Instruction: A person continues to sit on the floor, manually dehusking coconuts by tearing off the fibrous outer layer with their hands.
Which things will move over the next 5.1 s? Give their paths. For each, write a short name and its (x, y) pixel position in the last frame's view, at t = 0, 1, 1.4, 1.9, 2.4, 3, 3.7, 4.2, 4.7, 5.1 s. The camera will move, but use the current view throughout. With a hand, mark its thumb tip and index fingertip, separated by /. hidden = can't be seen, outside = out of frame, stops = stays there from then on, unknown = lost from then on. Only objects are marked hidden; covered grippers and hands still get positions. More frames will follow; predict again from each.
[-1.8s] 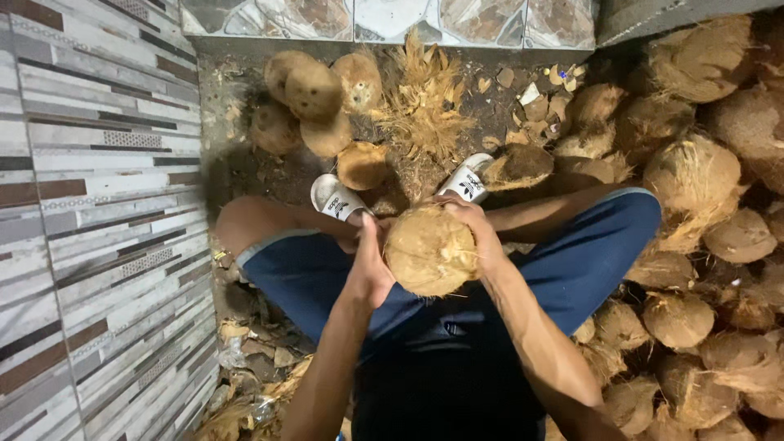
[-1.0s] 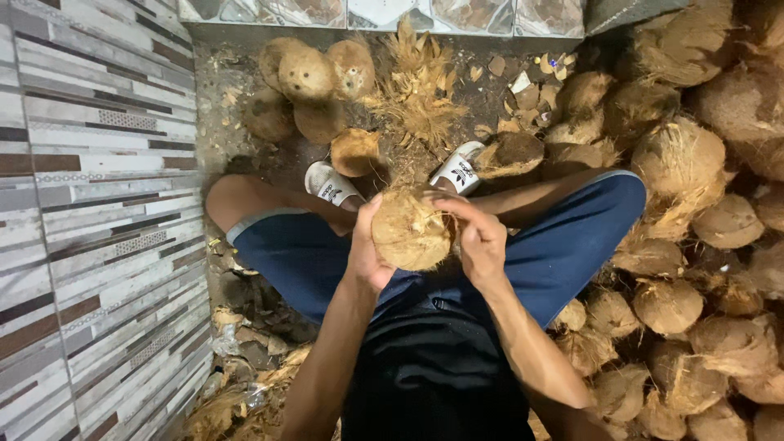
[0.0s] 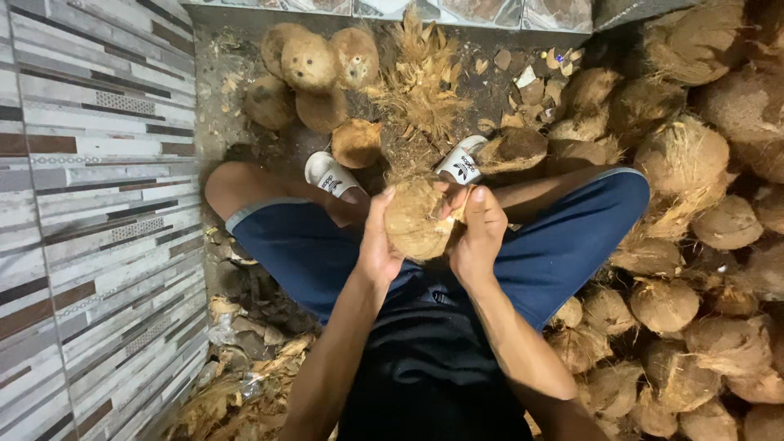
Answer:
round dehusked coconut: (418, 219) (396, 182) (377, 152) (366, 143) (377, 164) (372, 136) (372, 143) (370, 156) (359, 165) (316, 142)
small strip of coconut husk: (456, 209) (474, 142) (475, 119) (474, 118) (420, 105) (431, 52) (431, 45) hidden hidden hidden
left hand: (396, 183)/(417, 186) (376, 170)/(383, 173) (357, 140)/(375, 148) (344, 140)/(366, 146) (359, 167)/(379, 178) (358, 152)/(376, 159) (356, 157)/(372, 161) (357, 159)/(364, 165) (361, 155)/(358, 171) (332, 131)/(328, 151)
right hand: (483, 194)/(453, 216) (493, 138)/(468, 147) (494, 108)/(474, 122) (446, 122)/(438, 131) (409, 122)/(416, 130) (432, 60)/(438, 47) (421, 53)/(444, 37) (398, 114)/(382, 133) (364, 180)/(377, 159) (305, 142)/(339, 135)

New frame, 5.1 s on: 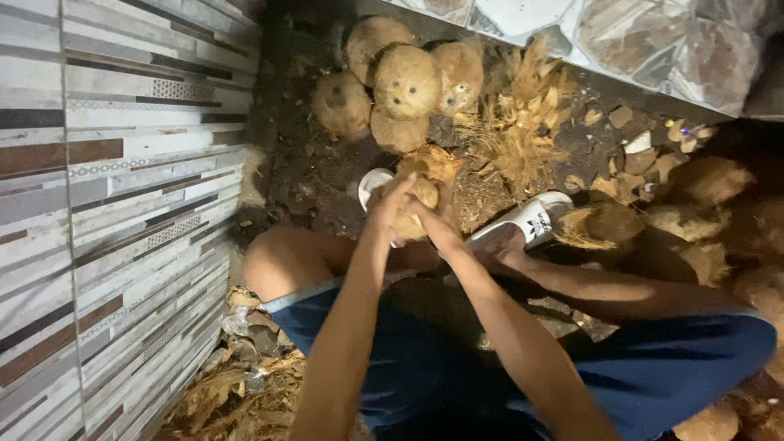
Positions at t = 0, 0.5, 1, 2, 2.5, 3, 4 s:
round dehusked coconut: (410, 207) (354, 159) stops
left hand: (420, 178)/(403, 188) (338, 140)/(341, 154) (341, 143)/(327, 149) (321, 159)/(324, 145) (348, 163)/(342, 152) (469, 195)/(475, 213) (558, 219)/(544, 220)
right hand: (393, 197)/(426, 183) (333, 150)/(375, 146) (339, 166)/(366, 135) (351, 174)/(363, 139) (406, 204)/(401, 193) (476, 228)/(477, 216) (609, 221)/(629, 195)

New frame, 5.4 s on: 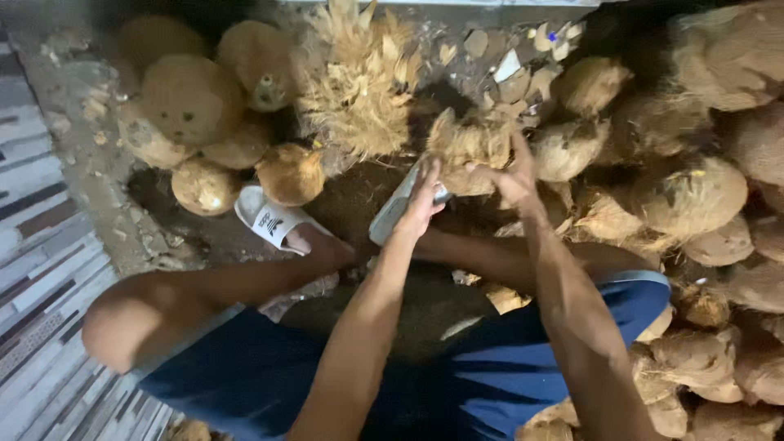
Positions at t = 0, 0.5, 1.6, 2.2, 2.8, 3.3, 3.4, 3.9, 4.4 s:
shaggy fibrous coconut: (472, 152) (439, 161) (369, 304) (348, 341) (357, 343) (358, 345) (356, 339) (359, 314) (343, 290)
tuft of coconut fibers: hidden hidden hidden hidden outside outside outside outside (509, 437)
left hand: (438, 164)/(427, 167) (405, 167)/(389, 167) (271, 341)/(339, 296) (261, 389)/(324, 354) (280, 364)/(347, 342) (273, 357)/(347, 349) (277, 356)/(350, 345) (294, 362)/(339, 337) (281, 361)/(304, 336)
right hand: (460, 184)/(497, 138) (433, 182)/(487, 154) outside/(426, 387) outside outside outside outside outside outside

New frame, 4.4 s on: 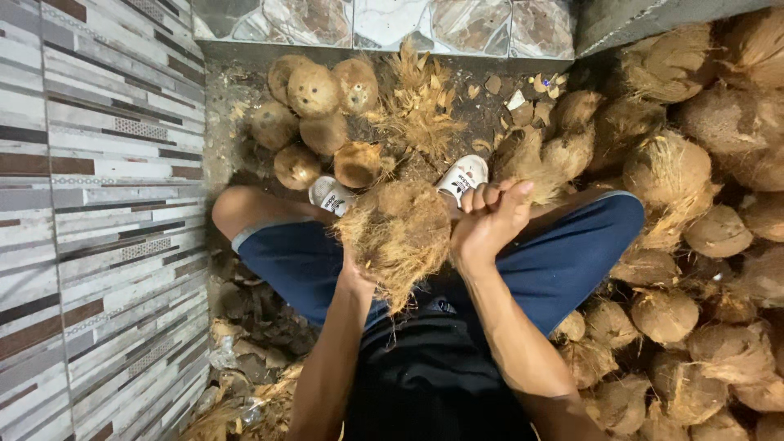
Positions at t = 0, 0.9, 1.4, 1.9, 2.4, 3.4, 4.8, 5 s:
shaggy fibrous coconut: (396, 236) (359, 218) (385, 242) (391, 267) (390, 286) (421, 222) (415, 259) (414, 257)
tuft of coconut fibers: (524, 175) (439, 167) (427, 156) (435, 101) (428, 92) hidden hidden hidden
left hand: (349, 259)/(365, 252) (364, 237)/(370, 233) (365, 216)/(363, 209) (351, 245)/(359, 245) (349, 260)/(357, 263) (376, 215)/(374, 197) (392, 243)/(397, 221) (376, 273)/(392, 218)
right hand: (534, 191)/(503, 197) (440, 159)/(443, 170) (420, 161)/(428, 147) (439, 99)/(439, 93) (420, 90)/(442, 71) (471, 169)/(439, 169) (423, 206)/(421, 216) (436, 192)/(426, 208)

